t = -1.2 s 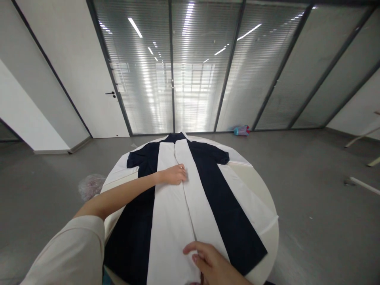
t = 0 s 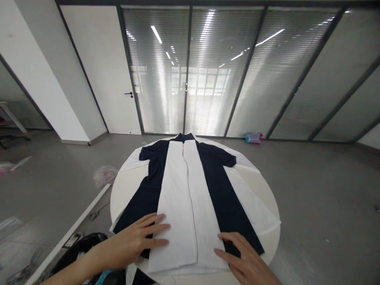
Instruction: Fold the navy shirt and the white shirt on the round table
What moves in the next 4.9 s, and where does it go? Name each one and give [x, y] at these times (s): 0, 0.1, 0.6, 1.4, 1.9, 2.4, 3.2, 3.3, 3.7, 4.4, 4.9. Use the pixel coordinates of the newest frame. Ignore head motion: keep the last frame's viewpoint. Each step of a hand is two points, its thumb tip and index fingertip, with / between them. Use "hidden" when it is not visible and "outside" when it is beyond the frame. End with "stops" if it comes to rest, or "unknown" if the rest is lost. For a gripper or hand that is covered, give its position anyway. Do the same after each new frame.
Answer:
white folded shirt: [185, 198] [185, 197] [185, 196] [184, 198] [186, 199] [185, 176] stops
left hand: [142, 244]/[171, 245] [141, 245]/[170, 245] [151, 247]/[173, 242] [160, 248]/[178, 226] [163, 233]/[183, 215] [170, 189]/[176, 187] [168, 186]/[167, 188] [167, 187]/[165, 182] [171, 176]/[170, 170] [190, 187]/[189, 172] [190, 188]/[189, 173]
right hand: [237, 260]/[214, 252] [235, 256]/[214, 250] [229, 247]/[217, 244] [222, 236]/[210, 228] [216, 218]/[200, 209] [208, 190]/[206, 197] [208, 188]/[209, 179] [208, 188]/[209, 179] [205, 176]/[209, 170] [202, 173]/[203, 169] [209, 192]/[213, 179]

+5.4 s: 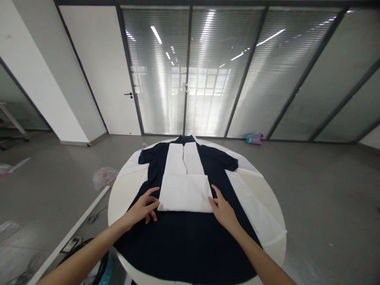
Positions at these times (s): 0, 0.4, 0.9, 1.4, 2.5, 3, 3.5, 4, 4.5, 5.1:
white folded shirt: [185, 180] [185, 182] [186, 180] [186, 181] [186, 189] [187, 186] stops
left hand: [161, 198]/[159, 188] [165, 199]/[161, 188] [187, 195]/[188, 180] [186, 195]/[187, 181] [175, 142]/[174, 144] [170, 147]/[170, 150] [175, 158]/[175, 152] [176, 169]/[178, 159] [176, 169]/[177, 164] [163, 197]/[164, 186]
right hand: [211, 197]/[212, 186] [211, 199]/[212, 186] [186, 191]/[186, 179] [195, 193]/[197, 180] unknown

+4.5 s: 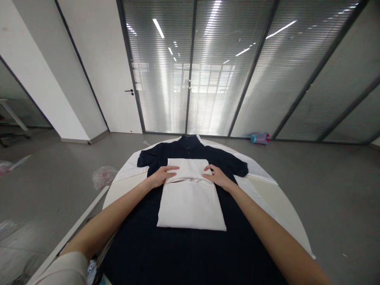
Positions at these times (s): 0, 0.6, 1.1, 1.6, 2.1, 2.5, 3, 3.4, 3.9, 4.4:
left hand: [178, 175]/[180, 169] [164, 210]/[165, 195] [163, 215]/[167, 205] [168, 214]/[168, 202] [169, 199]/[168, 191] [188, 213]/[190, 193] [183, 178]/[189, 171] [181, 180]/[185, 178] [182, 181]/[184, 181] [174, 155]/[170, 159]
right hand: [202, 175]/[205, 172] [219, 215]/[219, 204] [220, 215]/[219, 206] [220, 219]/[219, 209] [209, 204]/[207, 194] [188, 209]/[188, 190] [200, 180]/[197, 172] [200, 182]/[197, 182] [198, 184]/[197, 183] [197, 185]/[197, 186]

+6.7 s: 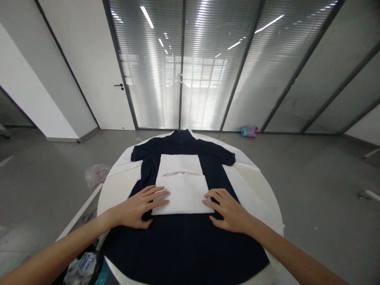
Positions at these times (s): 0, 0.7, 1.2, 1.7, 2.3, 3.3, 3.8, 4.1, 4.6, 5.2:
white folded shirt: [182, 185] [182, 178] [181, 183] [181, 175] [181, 162] [181, 163] [180, 163] [180, 162] [184, 164] [183, 164]
left hand: [149, 215]/[169, 201] [157, 191]/[164, 187] [153, 194]/[166, 187] [161, 182]/[167, 177] [164, 160]/[162, 168] [176, 151]/[175, 153] [173, 153]/[169, 155] [172, 150]/[168, 148] [170, 179]/[171, 173] [166, 172]/[166, 167]
right hand: [211, 214]/[202, 203] [208, 197]/[200, 184] [204, 189]/[194, 182] [201, 179]/[196, 177] [198, 164]/[200, 170] [187, 150]/[189, 154] [187, 152]/[191, 155] [190, 151]/[193, 151] [198, 177]/[199, 172] [200, 174]/[201, 166]

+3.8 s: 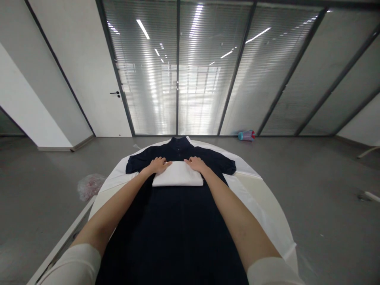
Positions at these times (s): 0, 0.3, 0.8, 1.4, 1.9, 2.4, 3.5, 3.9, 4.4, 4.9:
left hand: [171, 163]/[167, 164] [169, 160]/[165, 158] [168, 192]/[169, 186] [164, 185]/[164, 179] [164, 187]/[165, 173] [165, 187]/[167, 173] [161, 174]/[161, 169] [178, 174]/[179, 165] [177, 169]/[178, 164] [177, 170]/[172, 162]
right hand: [185, 161]/[189, 164] [188, 160]/[191, 160] [198, 189]/[198, 184] [200, 186]/[201, 176] [201, 187]/[198, 179] [202, 186]/[198, 180] [201, 175]/[199, 173] [180, 170]/[181, 162] [187, 164]/[190, 158] [186, 167]/[195, 162]

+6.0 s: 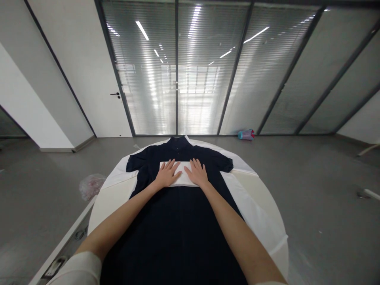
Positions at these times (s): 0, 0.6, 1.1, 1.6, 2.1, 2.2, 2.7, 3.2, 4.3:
white folded shirt: [180, 173] [179, 173] [169, 171] [170, 178] [181, 187] [200, 184] [283, 200] [258, 198] [267, 198]
left hand: [181, 173]/[180, 162] [166, 171]/[165, 163] [155, 172]/[154, 163] [147, 166]/[149, 160] [156, 169]/[158, 166] [166, 171]/[168, 168] [253, 242]/[250, 228] [220, 218]/[226, 209] [158, 177]/[158, 170]
right hand: [185, 167]/[190, 160] [185, 164]/[186, 157] [174, 163]/[175, 160] [173, 166]/[180, 169] [187, 182]/[187, 176] [206, 180]/[205, 174] [289, 198]/[286, 195] [258, 185]/[262, 174] [190, 171]/[191, 166]

